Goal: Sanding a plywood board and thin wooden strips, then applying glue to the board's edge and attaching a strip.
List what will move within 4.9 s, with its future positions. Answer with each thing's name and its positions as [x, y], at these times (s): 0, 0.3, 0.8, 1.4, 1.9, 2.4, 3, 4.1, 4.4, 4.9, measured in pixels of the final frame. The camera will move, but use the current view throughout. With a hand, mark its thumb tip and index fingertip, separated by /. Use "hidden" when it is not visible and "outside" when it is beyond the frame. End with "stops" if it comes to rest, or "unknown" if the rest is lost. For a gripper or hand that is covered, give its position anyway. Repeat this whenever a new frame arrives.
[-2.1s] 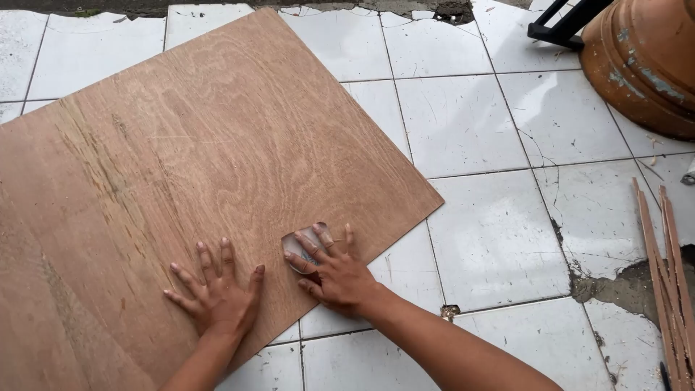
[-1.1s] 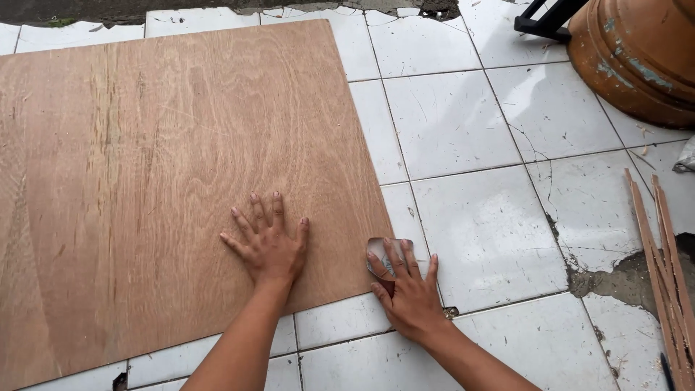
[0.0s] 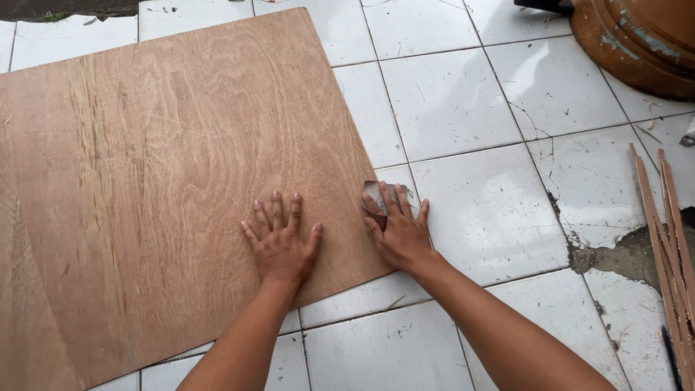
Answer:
plywood board: [141, 185] [151, 195] [163, 197] stops
piece of sandpaper: [386, 202] [403, 269] [391, 221] [377, 192] [357, 176] [290, 150] [281, 134] [203, 104] [266, 52] [260, 56]
left hand: [320, 226]/[295, 195] [317, 228]/[295, 219] [328, 226]/[309, 192] [329, 229]/[309, 193] [333, 232]/[313, 192] [330, 233]/[306, 195] [324, 243]/[302, 208] [274, 214]/[272, 205] [285, 211]/[261, 192] [126, 236]/[92, 229]
right hand: [367, 220]/[367, 194] [384, 296]/[381, 264] [367, 246]/[371, 214] [362, 210]/[361, 184] [346, 200]/[339, 171] [292, 171]/[277, 162] [280, 153]/[269, 140] [198, 122]/[189, 112] [244, 62]/[252, 44] [237, 75]/[247, 52]

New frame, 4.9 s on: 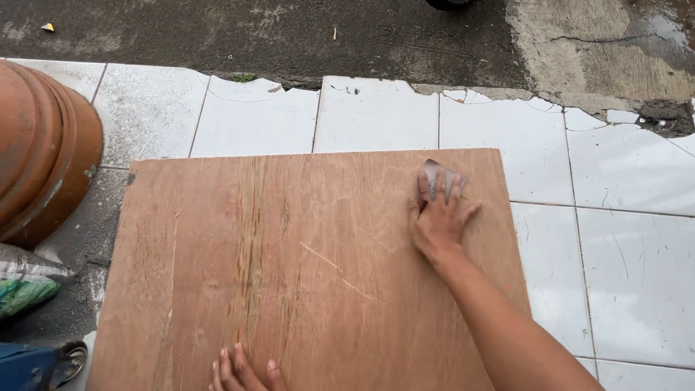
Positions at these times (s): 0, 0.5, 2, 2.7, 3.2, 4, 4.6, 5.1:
plywood board: [304, 320] [304, 320] [311, 322] [371, 377] [390, 335] stops
piece of sandpaper: [441, 181] [449, 180] [482, 302] [391, 361] [536, 292] [395, 176] [207, 183] [160, 188]
left hand: [270, 363]/[239, 348] [263, 370]/[226, 352] [284, 365]/[254, 342] [278, 361]/[273, 319] [301, 335]/[287, 290] [315, 331]/[300, 293] [303, 311]/[296, 295] [308, 320]/[295, 297]
right hand: [411, 199]/[424, 171] [420, 190]/[443, 168] [465, 326]/[458, 292] outside/[353, 349] [482, 286]/[533, 270] [360, 174]/[395, 162] [193, 210]/[196, 185] [160, 203]/[153, 188]

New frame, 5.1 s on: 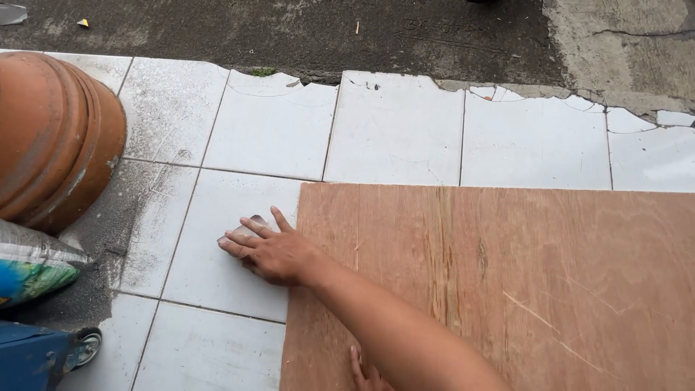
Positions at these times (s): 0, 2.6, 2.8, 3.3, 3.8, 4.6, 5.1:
piece of sandpaper: [245, 236] [466, 210] [326, 213] [393, 225] [299, 308] [491, 255] [490, 290]
left hand: [421, 366]/[405, 342] [398, 361]/[400, 352] [420, 371]/[409, 350] [428, 379]/[407, 344] [417, 381]/[414, 346] [424, 387]/[410, 343] [414, 379]/[404, 337]
right hand: [251, 256]/[234, 236] [431, 230]/[441, 198] [303, 244]/[303, 210] [358, 251]/[367, 217] [296, 359]/[278, 336] [448, 270]/[479, 237] [451, 317]/[477, 275]

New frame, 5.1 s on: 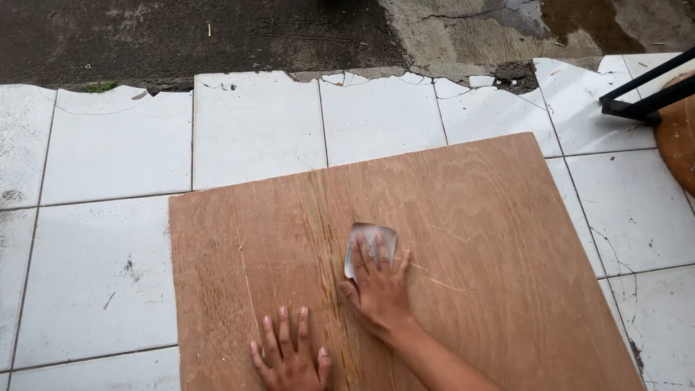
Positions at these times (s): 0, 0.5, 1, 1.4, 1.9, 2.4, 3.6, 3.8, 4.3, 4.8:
piece of sandpaper: [370, 250] [356, 314] [522, 241] [532, 263] [591, 319] [513, 334] outside [627, 368] [631, 361] outside
left hand: [321, 347]/[304, 312] [322, 355]/[300, 319] [327, 351]/[302, 312] [330, 356]/[306, 319] [321, 375]/[295, 342] outside/[343, 379] outside/[353, 361] outside/[379, 361] [403, 388]/[381, 352] outside/[397, 373]
right hand: [341, 282]/[358, 240] [340, 366]/[339, 313] [484, 248]/[506, 230] [483, 268]/[502, 242] [545, 322]/[572, 293] [461, 354]/[491, 313] outside [570, 362]/[602, 337] [577, 369]/[598, 336] outside

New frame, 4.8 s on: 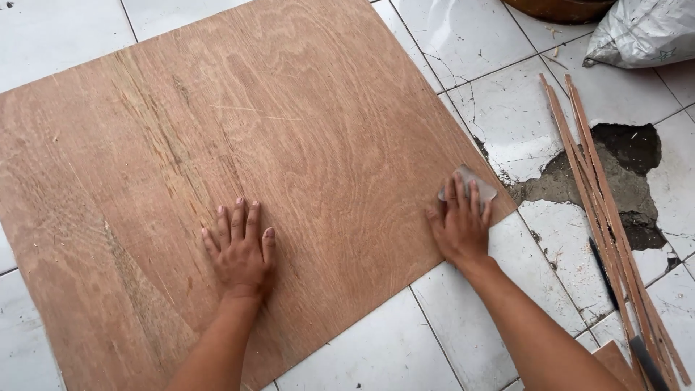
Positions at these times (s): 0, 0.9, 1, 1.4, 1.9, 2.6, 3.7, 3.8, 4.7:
plywood board: [244, 161] [244, 161] [244, 161] [244, 161] [244, 161] [244, 161] [244, 161] [244, 161] [285, 165]
piece of sandpaper: [467, 189] [326, 263] [373, 202] [307, 243] [330, 218] [407, 82] [402, 33] [373, 62] [256, 304]
left hand: [271, 230]/[256, 204] [279, 237]/[261, 205] [285, 241]/[260, 207] [290, 240]/[262, 205] [299, 258]/[268, 216] [296, 186]/[265, 176] [292, 188]/[257, 180] [290, 186]/[259, 181] [162, 309]/[119, 286]
right hand: [429, 208]/[447, 179] [308, 321]/[303, 268] [345, 238]/[353, 195] [294, 301]/[285, 252] [317, 262]/[306, 223] [376, 102]/[390, 76] [368, 43]/[387, 24] [340, 80]/[355, 55] [250, 380]/[238, 310]

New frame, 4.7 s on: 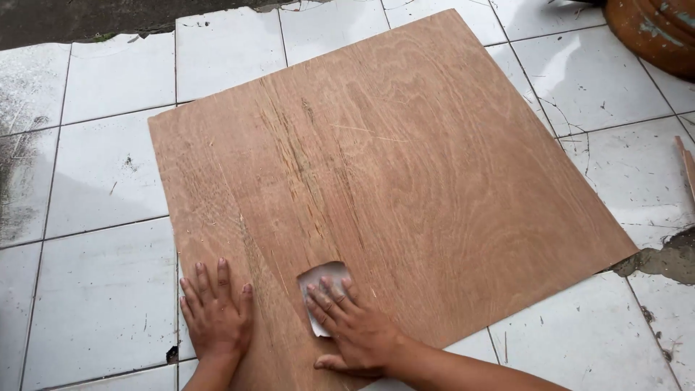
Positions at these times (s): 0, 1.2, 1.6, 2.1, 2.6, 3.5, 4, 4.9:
plywood board: [364, 177] [336, 174] [341, 173] [316, 163] [314, 169] [304, 199] stops
piece of sandpaper: [327, 295] [309, 313] [450, 224] [416, 233] [441, 241] [348, 283] [295, 281] [212, 270]
left hand: [248, 288]/[219, 262] [256, 282]/[238, 252] [256, 280]/[237, 250] [278, 282]/[255, 250] [282, 288]/[259, 255] [270, 289]/[260, 270] outside/[308, 377] outside/[316, 351]
right hand: [315, 362]/[311, 299] [279, 373]/[293, 315] [415, 250]/[433, 218] [384, 265]/[399, 227] [407, 266]/[426, 233] [313, 327]/[327, 278] [275, 332]/[275, 281] [195, 324]/[196, 279]

